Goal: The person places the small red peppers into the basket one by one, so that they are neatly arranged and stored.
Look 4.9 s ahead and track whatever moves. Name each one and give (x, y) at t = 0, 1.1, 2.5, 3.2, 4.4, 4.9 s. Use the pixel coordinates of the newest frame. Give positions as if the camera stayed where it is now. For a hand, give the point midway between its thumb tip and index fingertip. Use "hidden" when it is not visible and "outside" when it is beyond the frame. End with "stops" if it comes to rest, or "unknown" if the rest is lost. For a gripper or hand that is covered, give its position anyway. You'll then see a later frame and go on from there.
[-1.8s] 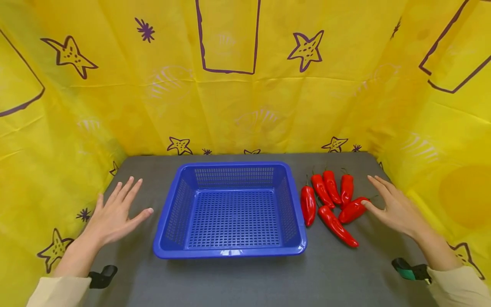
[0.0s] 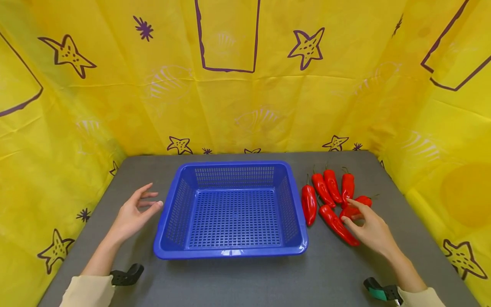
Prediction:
small red pepper: (336, 225) (336, 225) (332, 223) (331, 216) (324, 186) (313, 177)
left hand: (151, 194) (165, 197) stops
right hand: (344, 211) (332, 218) (326, 220) (326, 212) (322, 179) (309, 169)

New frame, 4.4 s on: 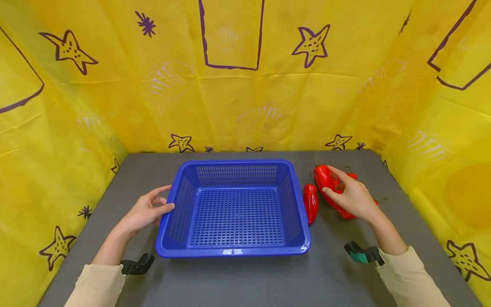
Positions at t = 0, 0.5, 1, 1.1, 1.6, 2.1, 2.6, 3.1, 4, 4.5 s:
small red pepper: (328, 186) (317, 176) (297, 175) (293, 175) (273, 177) (258, 179) (243, 185) (229, 191) (214, 203) (206, 207)
right hand: (325, 178) (313, 168) (292, 165) (288, 165) (267, 166) (252, 168) (237, 173) (222, 180) (205, 194) (198, 198)

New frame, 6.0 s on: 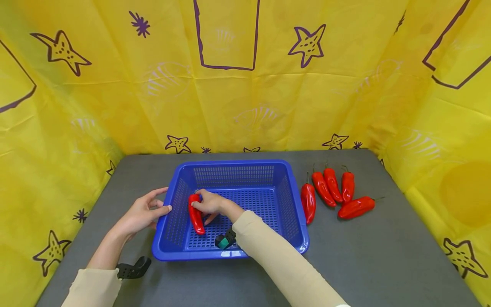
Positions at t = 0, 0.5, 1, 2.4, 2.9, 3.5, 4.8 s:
right hand: (189, 201) (190, 205) (195, 201) (214, 174) (230, 165) (257, 161) (304, 172)

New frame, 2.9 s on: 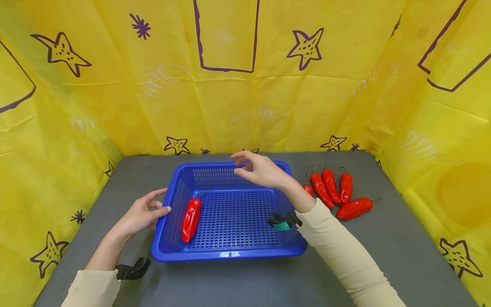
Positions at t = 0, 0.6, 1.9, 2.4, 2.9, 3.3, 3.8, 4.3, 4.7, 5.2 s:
small red pepper: (308, 192) (308, 192) (308, 192) (308, 192) (308, 192) (306, 205) stops
right hand: (229, 166) (257, 162) (303, 173) (308, 184) (308, 191) (306, 196) (305, 197) (305, 196) (305, 196) (308, 192)

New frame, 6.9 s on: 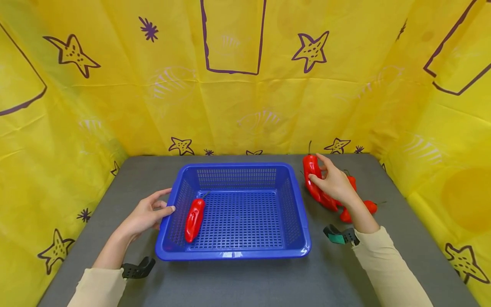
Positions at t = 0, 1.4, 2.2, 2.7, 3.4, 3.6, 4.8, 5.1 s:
small red pepper: (312, 177) (273, 176) (252, 182) (243, 186) (233, 191) (232, 194) (220, 205) (217, 208)
right hand: (313, 164) (270, 164) (248, 170) (239, 174) (229, 179) (227, 183) (216, 194) (213, 196)

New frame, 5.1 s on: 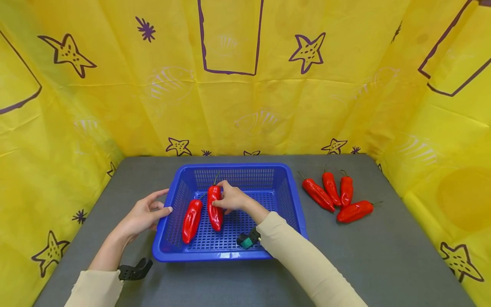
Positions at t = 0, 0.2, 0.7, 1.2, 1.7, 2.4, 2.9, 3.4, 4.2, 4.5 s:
small red pepper: (215, 208) (213, 211) (211, 215) (210, 217) (208, 220) stops
right hand: (211, 196) (210, 200) (208, 205) (205, 207) (204, 210) (205, 207) (210, 199) (208, 191) (215, 185) (221, 181)

